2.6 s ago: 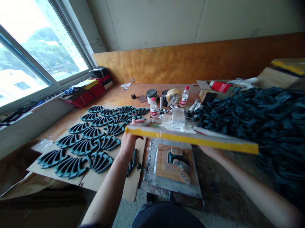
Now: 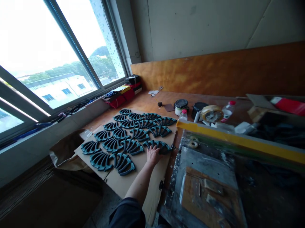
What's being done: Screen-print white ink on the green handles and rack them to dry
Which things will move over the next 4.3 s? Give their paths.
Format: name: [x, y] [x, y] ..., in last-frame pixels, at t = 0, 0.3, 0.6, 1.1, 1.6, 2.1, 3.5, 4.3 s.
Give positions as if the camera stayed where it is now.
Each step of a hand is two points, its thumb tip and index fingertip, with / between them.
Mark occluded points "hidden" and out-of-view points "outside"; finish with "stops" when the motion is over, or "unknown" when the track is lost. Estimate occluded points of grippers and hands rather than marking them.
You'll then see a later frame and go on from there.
aluminium printing screen with green mesh: [238, 141] [238, 141] [238, 141] [206, 195] [199, 189] [201, 193] [205, 137] [202, 193]
small ink squeegee: [233, 147] [233, 147] [233, 147] [233, 147] [224, 219] [224, 185] hidden [219, 159]
green plastic handle: hidden hidden [208, 192] hidden hidden hidden [154, 171] hidden
left hand: [163, 155]/[160, 148] [162, 153]/[159, 145] [170, 135]/[171, 135] [175, 172]/[173, 165] [174, 176]/[170, 167] [175, 175]/[170, 165] [157, 178]/[156, 177] [173, 164]/[174, 164]

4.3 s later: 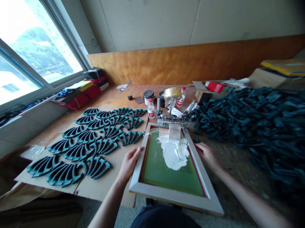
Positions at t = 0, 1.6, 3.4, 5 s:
aluminium printing screen with green mesh: [170, 161] [183, 119] [171, 161] [183, 116]
left hand: [140, 147]/[143, 147] [134, 114]/[143, 119] [140, 148]/[144, 147] [137, 119]/[143, 121]

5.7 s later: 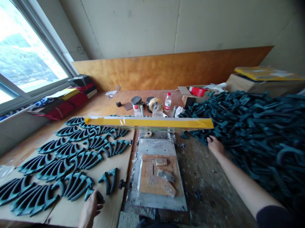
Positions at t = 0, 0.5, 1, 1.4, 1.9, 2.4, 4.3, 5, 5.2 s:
aluminium printing screen with green mesh: [152, 125] [152, 125] [149, 171] [151, 172] [151, 171] [150, 160] [148, 173] [151, 172] [152, 172]
small ink squeegee: [159, 137] [159, 137] [159, 137] [157, 161] [155, 185] [150, 135] [150, 135] [156, 175] [152, 172]
green plastic handle: [210, 139] [163, 161] hidden hidden hidden hidden [76, 207] stops
left hand: [100, 186]/[102, 194] [109, 154]/[111, 158] [115, 160]/[124, 159] [127, 173]/[126, 164] [127, 173]/[127, 165] [108, 145]/[120, 148] [111, 156]/[121, 155] [127, 173]/[128, 166] [128, 173]/[127, 166]
right hand: [209, 136]/[209, 136] [174, 165]/[165, 158] [176, 154]/[174, 150] [162, 163]/[159, 165] [164, 178]/[157, 179] [175, 133]/[176, 132] unknown

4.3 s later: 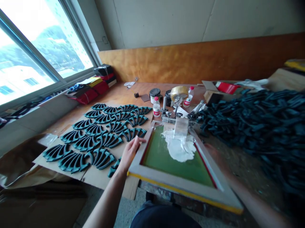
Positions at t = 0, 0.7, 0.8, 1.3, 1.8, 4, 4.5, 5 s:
aluminium printing screen with green mesh: [175, 158] [170, 160] [170, 160] [175, 159] [189, 114] [189, 114] [189, 114] [174, 158]
small ink squeegee: [181, 127] [180, 162] [175, 160] [179, 130] stops
green plastic handle: [133, 157] [133, 157] [133, 157] hidden hidden [137, 150] [139, 150] hidden
green plastic handle: [127, 161] [127, 161] [127, 161] hidden hidden [134, 149] hidden hidden
green plastic handle: [118, 164] [118, 164] [118, 164] [118, 164] [118, 164] [128, 149] hidden hidden
green plastic handle: [112, 170] [112, 170] [112, 170] [112, 170] [112, 170] [122, 149] hidden hidden
green plastic handle: hidden hidden hidden hidden [176, 157] [118, 149] stops
left hand: [140, 138]/[146, 140] [147, 157]/[146, 151] [147, 157]/[146, 151] [143, 145]/[145, 143] [152, 129]/[156, 132] [134, 162]/[132, 152] [140, 131]/[140, 128] [142, 138]/[148, 141]

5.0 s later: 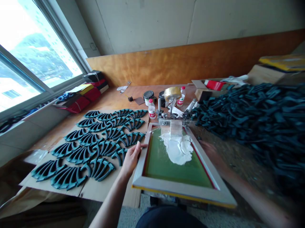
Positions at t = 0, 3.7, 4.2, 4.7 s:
small ink squeegee: [176, 129] [176, 129] [176, 163] [178, 164]
left hand: [140, 142]/[147, 145] [143, 150]/[146, 149] [148, 160]/[146, 154] [147, 160]/[145, 153]

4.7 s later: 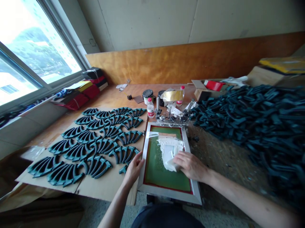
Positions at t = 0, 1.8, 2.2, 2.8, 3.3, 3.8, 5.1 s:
aluminium printing screen with green mesh: [167, 159] [166, 115] [175, 114] [167, 159] [167, 159] [169, 160] [150, 116]
small ink squeegee: [174, 163] [170, 104] [171, 117] [171, 139] [172, 157] [173, 131] [167, 106]
green plastic handle: hidden [229, 144] [173, 157] hidden hidden hidden hidden
right hand: [176, 162]/[170, 161] [227, 143]/[230, 143] [179, 161]/[171, 157] [173, 143]/[170, 136] [177, 161]/[174, 163] [176, 128]/[175, 117] [263, 155]/[256, 152]

